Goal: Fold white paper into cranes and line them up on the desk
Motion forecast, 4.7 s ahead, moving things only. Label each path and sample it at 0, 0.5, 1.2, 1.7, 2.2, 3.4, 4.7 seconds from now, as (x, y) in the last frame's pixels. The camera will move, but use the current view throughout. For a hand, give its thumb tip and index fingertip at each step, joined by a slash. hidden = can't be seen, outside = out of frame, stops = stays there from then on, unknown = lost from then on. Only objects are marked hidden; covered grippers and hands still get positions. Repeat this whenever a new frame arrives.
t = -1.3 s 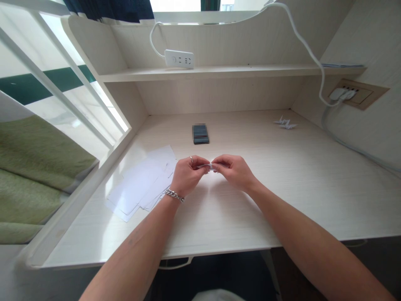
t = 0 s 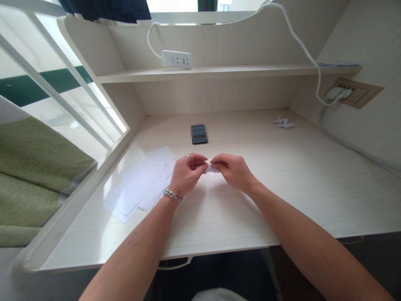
partly folded white paper crane: (211, 168) (212, 170) (213, 160) (210, 159) (210, 159) (209, 160) (209, 157)
right hand: (215, 165)/(210, 165) (215, 165)/(209, 163) (218, 157)/(216, 161) (214, 160)/(212, 160) stops

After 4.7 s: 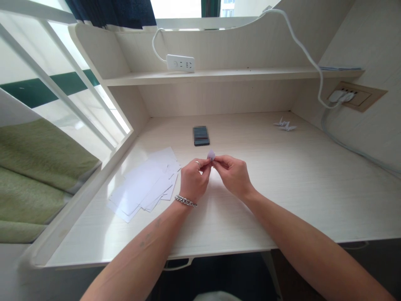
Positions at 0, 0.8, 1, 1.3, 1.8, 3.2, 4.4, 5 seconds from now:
partly folded white paper crane: (211, 158) (216, 156) (216, 156) (215, 156) (214, 159) (212, 166) stops
left hand: (211, 164)/(213, 162) (215, 162)/(212, 159) (215, 163)/(215, 161) (214, 163)/(213, 160) (212, 162)/(212, 164) (216, 165)/(212, 169) stops
right hand: (214, 162)/(209, 161) (216, 158)/(218, 159) (215, 158)/(217, 159) (214, 159)/(216, 158) (212, 160)/(213, 159) stops

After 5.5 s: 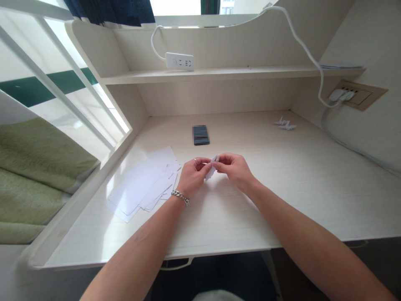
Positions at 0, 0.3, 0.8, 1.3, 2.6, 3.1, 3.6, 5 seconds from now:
left hand: (215, 164)/(212, 164) (212, 165)/(207, 158) (210, 161)/(205, 155) (208, 159)/(202, 158) (212, 167)/(211, 166) (212, 171)/(213, 168) (214, 169)/(212, 165) (212, 168)/(201, 160)
right hand: (211, 163)/(213, 163) (212, 165)/(215, 158) (209, 169)/(211, 173) (213, 159)/(212, 161) (215, 167)/(215, 164) (213, 167)/(214, 167) (212, 167)/(213, 166) (211, 166)/(215, 160)

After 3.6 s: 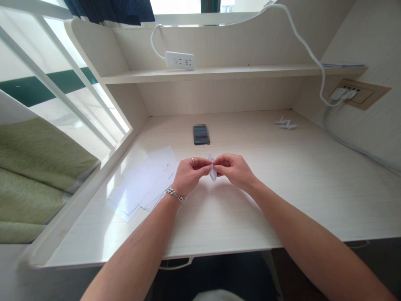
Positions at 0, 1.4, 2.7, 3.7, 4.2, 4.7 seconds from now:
partly folded white paper crane: (212, 169) (212, 167) (212, 161) (213, 171) stops
left hand: (215, 169)/(212, 165) (212, 167)/(201, 160) (214, 165)/(209, 160) (212, 167)/(211, 166) (214, 165)/(211, 162) (214, 167)/(210, 163)

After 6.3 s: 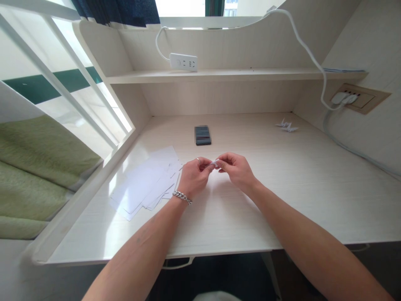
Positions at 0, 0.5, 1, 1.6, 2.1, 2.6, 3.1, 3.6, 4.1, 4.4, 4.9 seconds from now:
left hand: (216, 164)/(213, 168) (215, 165)/(212, 168) (213, 164)/(210, 166) (214, 162)/(210, 162) (214, 163)/(212, 160) (214, 161)/(212, 160) (214, 163)/(210, 161) (217, 165)/(213, 165) (216, 165)/(214, 160) (216, 166)/(214, 160) (217, 166)/(212, 158)

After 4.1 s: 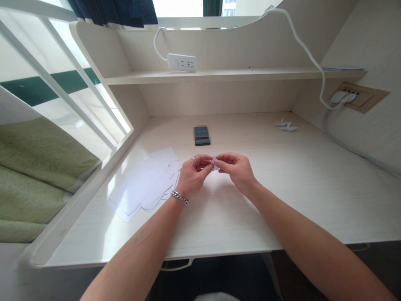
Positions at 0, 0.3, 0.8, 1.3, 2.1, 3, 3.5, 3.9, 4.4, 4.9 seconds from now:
partly folded white paper crane: (215, 165) (216, 165) (216, 166) (216, 169) (210, 165) (212, 167) (213, 170) stops
left hand: (215, 165)/(213, 160) (216, 166)/(214, 161) (216, 167)/(211, 159) (218, 169)/(213, 160) (213, 162)/(206, 155) (214, 164)/(213, 160) stops
right hand: (214, 161)/(216, 160) (214, 161)/(218, 159) (214, 163)/(218, 158) (213, 163)/(214, 162) (210, 169)/(214, 163) (214, 165)/(215, 161) (213, 170)/(215, 168) (216, 174)/(215, 175) (215, 172)/(214, 173) (216, 171)/(213, 173)

